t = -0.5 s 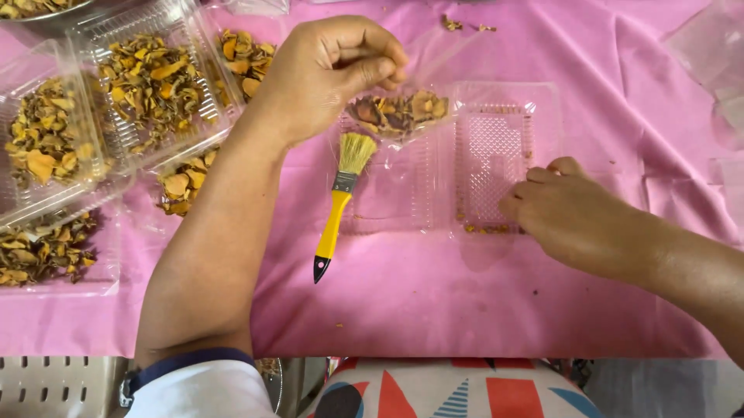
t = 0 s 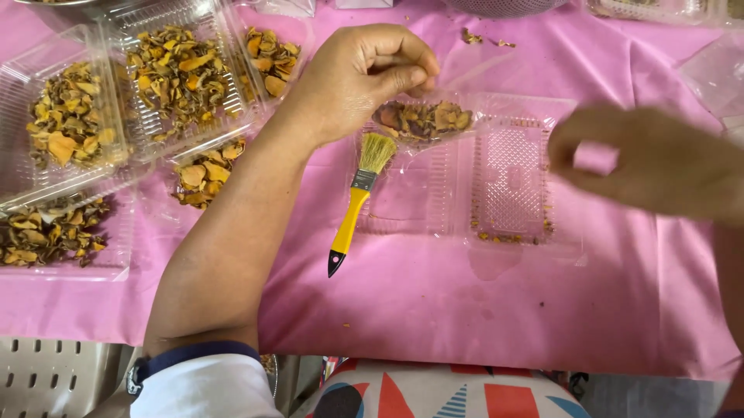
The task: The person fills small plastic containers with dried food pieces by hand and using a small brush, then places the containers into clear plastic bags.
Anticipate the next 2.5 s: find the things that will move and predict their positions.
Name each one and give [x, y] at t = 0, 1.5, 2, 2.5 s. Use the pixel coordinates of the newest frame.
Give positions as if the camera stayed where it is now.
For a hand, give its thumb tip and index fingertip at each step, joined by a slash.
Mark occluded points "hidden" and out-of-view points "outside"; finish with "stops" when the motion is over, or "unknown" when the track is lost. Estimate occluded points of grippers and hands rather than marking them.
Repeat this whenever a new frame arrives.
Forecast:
small clear plastic bag of dried food pieces: [425, 114] [373, 19] hidden hidden
left hand: [423, 76]/[434, 73] outside/[283, 3] unknown

